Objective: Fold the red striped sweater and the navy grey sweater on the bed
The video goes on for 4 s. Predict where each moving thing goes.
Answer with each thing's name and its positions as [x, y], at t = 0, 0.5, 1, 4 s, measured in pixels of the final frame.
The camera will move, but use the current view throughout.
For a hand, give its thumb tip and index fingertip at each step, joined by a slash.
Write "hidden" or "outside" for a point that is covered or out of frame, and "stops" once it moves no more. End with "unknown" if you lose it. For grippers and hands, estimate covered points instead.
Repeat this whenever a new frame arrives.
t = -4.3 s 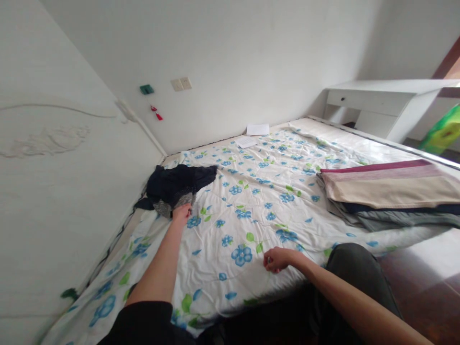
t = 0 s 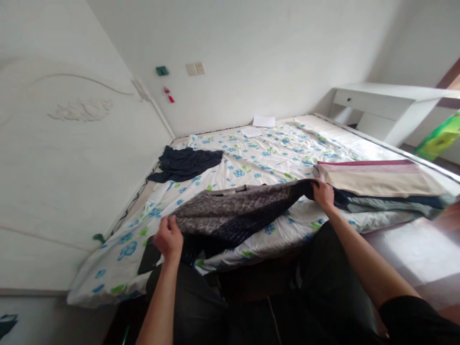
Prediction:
navy and grey sweater: [234, 216] [238, 200] [241, 185] [245, 207]

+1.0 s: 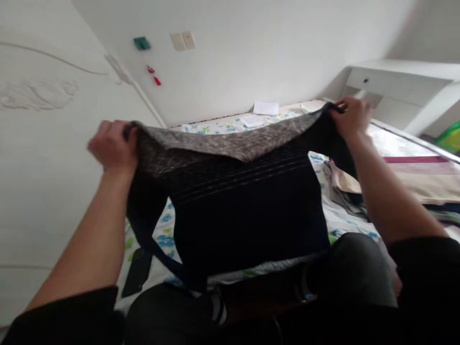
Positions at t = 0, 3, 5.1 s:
navy and grey sweater: [243, 196] [247, 216] [250, 221]
left hand: [137, 135]/[124, 136] [212, 262]/[203, 260] [212, 254]/[201, 248]
right hand: [330, 112]/[339, 109] [296, 226]/[305, 224] [330, 184]/[335, 186]

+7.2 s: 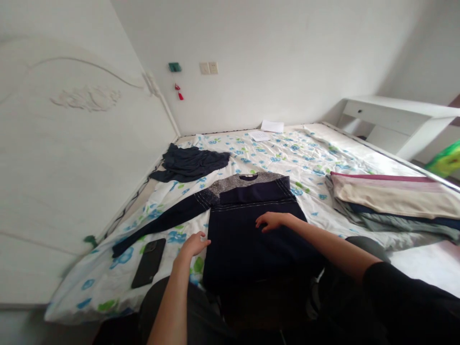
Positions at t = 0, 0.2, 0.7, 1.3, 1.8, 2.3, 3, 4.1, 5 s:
left hand: [208, 240]/[205, 238] [216, 232]/[214, 226] [214, 236]/[216, 233] [220, 223]/[220, 218] [229, 212]/[232, 204] [229, 208]/[231, 203] [229, 211]/[231, 207] stops
right hand: [263, 230]/[256, 229] [300, 210]/[296, 208] [293, 202]/[296, 203] [298, 199]/[301, 194] [292, 196]/[292, 183] [301, 193]/[298, 184] [292, 180]/[293, 181] unknown

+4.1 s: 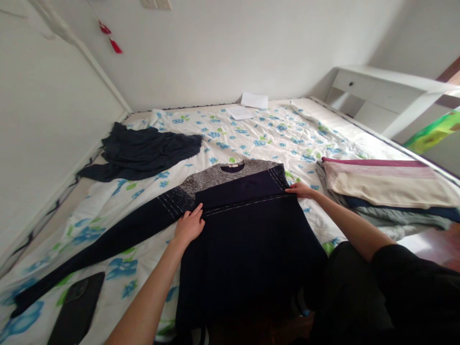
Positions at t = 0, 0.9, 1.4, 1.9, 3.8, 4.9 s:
navy and grey sweater: hidden [244, 232] [244, 232] [247, 232] [253, 255] [245, 232]
left hand: [201, 220]/[205, 212] [201, 220]/[206, 212] [201, 221]/[206, 212] [140, 237]/[137, 219] [27, 208]/[42, 183] [197, 232]/[191, 215]

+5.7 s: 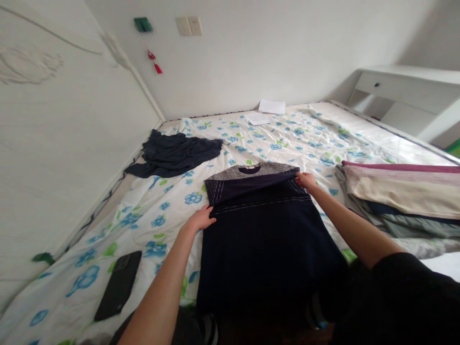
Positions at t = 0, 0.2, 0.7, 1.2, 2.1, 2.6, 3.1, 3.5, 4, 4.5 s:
left hand: [214, 220]/[213, 208] [217, 220]/[215, 211] [218, 217]/[217, 207] [213, 222]/[212, 212] [224, 218]/[226, 205] [217, 214]/[218, 207] [213, 209]/[216, 207] [212, 213]/[216, 209] [220, 208]/[221, 203] [220, 207]/[221, 206]
right hand: [295, 176]/[294, 177] [303, 187]/[304, 188] [301, 190]/[298, 185] [301, 193]/[294, 187] [292, 189]/[293, 186] [300, 183]/[299, 181] [299, 188]/[299, 185] [302, 189]/[300, 186] [295, 194]/[289, 190] [295, 194]/[289, 192]

